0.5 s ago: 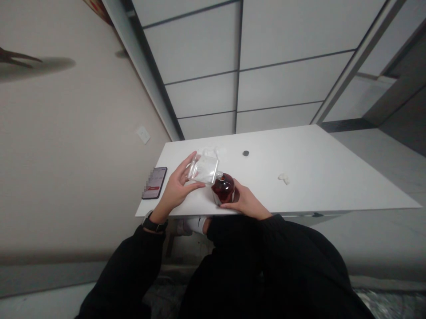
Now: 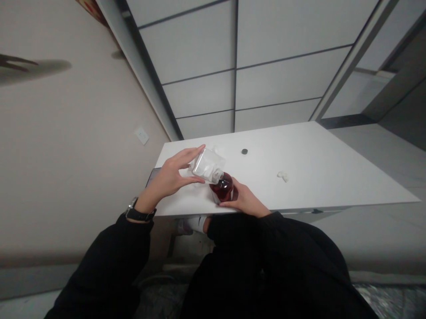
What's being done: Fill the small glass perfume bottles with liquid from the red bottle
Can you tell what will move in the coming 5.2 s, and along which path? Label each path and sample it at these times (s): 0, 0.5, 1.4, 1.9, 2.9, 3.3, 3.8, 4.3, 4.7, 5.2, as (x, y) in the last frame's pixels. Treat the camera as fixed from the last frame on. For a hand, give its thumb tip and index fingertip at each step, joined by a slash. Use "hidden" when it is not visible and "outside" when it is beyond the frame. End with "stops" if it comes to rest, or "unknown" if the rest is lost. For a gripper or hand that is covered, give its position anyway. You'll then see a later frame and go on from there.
clear square glass perfume bottle: (209, 166) (215, 164) (219, 161) (221, 161) (218, 161) (217, 161) (211, 163) (211, 164) (218, 161) (221, 161)
left hand: (207, 182)/(204, 148) (209, 178)/(217, 144) (219, 174)/(227, 143) (225, 174)/(232, 145) (218, 176)/(220, 143) (219, 176)/(220, 142) (209, 177)/(209, 144) (207, 179)/(210, 143) (212, 176)/(217, 141) (219, 174)/(225, 142)

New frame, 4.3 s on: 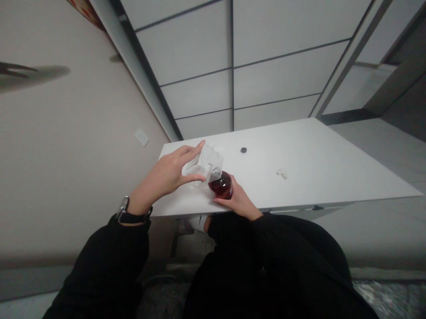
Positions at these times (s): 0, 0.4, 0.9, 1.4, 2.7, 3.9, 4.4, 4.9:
clear square glass perfume bottle: (208, 163) (215, 160) (218, 160) (218, 159) (222, 157) stops
left hand: (205, 178)/(206, 142) (210, 175)/(214, 140) (216, 173)/(222, 141) stops

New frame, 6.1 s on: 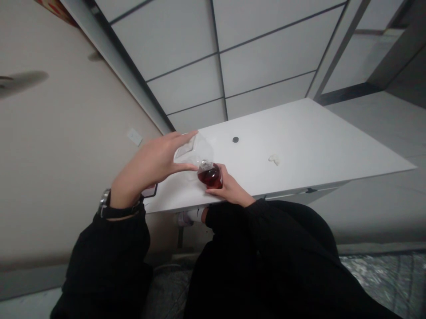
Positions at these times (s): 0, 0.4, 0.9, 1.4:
clear square glass perfume bottle: (199, 151) (180, 189) (177, 224) (189, 159)
round red bottle: (210, 176) (211, 177) (219, 179) (225, 180)
left hand: (200, 167)/(198, 133) (183, 200)/(172, 183) (181, 238)/(172, 212) (196, 172)/(181, 147)
right hand: (206, 192)/(211, 166) (205, 192)/(211, 165) (209, 192)/(217, 169) (218, 194)/(225, 171)

